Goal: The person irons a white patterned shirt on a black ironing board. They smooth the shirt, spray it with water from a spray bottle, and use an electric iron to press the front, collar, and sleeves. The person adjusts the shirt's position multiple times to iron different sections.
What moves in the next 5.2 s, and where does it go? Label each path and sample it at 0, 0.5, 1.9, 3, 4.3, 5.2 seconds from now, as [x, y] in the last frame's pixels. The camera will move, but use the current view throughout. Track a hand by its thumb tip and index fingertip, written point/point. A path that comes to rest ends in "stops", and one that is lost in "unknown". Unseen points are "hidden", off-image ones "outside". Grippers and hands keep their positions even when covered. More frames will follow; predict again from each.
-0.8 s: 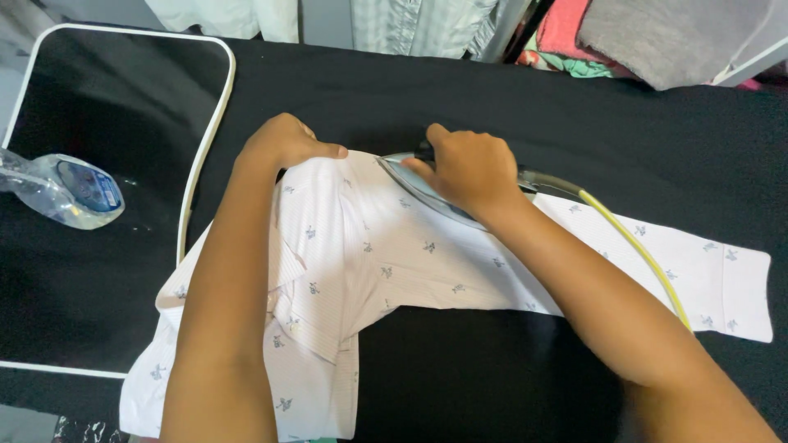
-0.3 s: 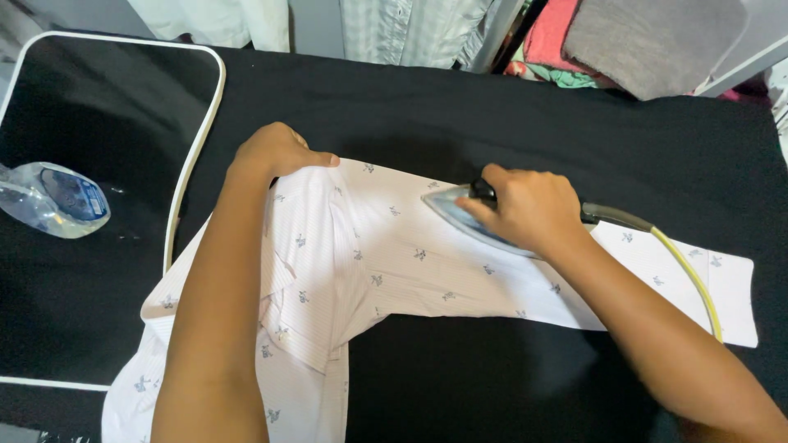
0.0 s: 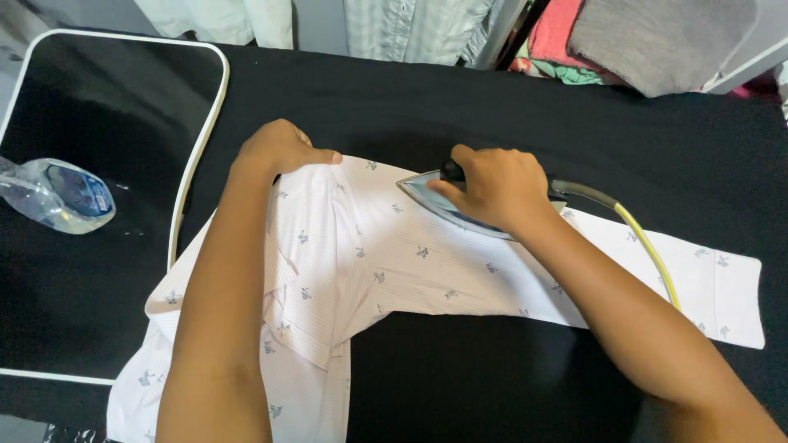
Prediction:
steam iron with black handle and yellow cord: [480, 204] [454, 241] [478, 266] [490, 259] [539, 229] [660, 258]
left hand: [337, 161]/[311, 167] [334, 160]/[310, 166] [345, 150]/[309, 151] [341, 148]/[312, 157] [354, 157]/[310, 160] [347, 152]/[306, 164]
right hand: [437, 188]/[464, 173] [409, 252]/[429, 231] [438, 294]/[462, 272] [440, 267]/[471, 249] [492, 197]/[536, 192] [612, 232]/[650, 230]

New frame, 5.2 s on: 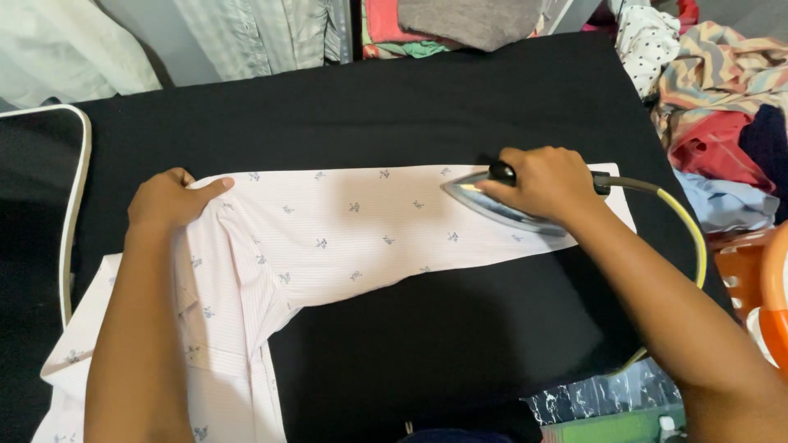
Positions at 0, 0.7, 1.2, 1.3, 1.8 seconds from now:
steam iron with black handle and yellow cord: [523, 199] [509, 191] [398, 205] [372, 200] [281, 192]
left hand: [229, 183]/[192, 205] [224, 182]/[191, 206] [208, 190]/[196, 194] [204, 191]/[197, 195] [199, 194]/[192, 200]
right hand: [479, 188]/[511, 178] [462, 180]/[494, 170] [352, 203]/[370, 182] [324, 196]/[345, 177] [220, 181]/[247, 161]

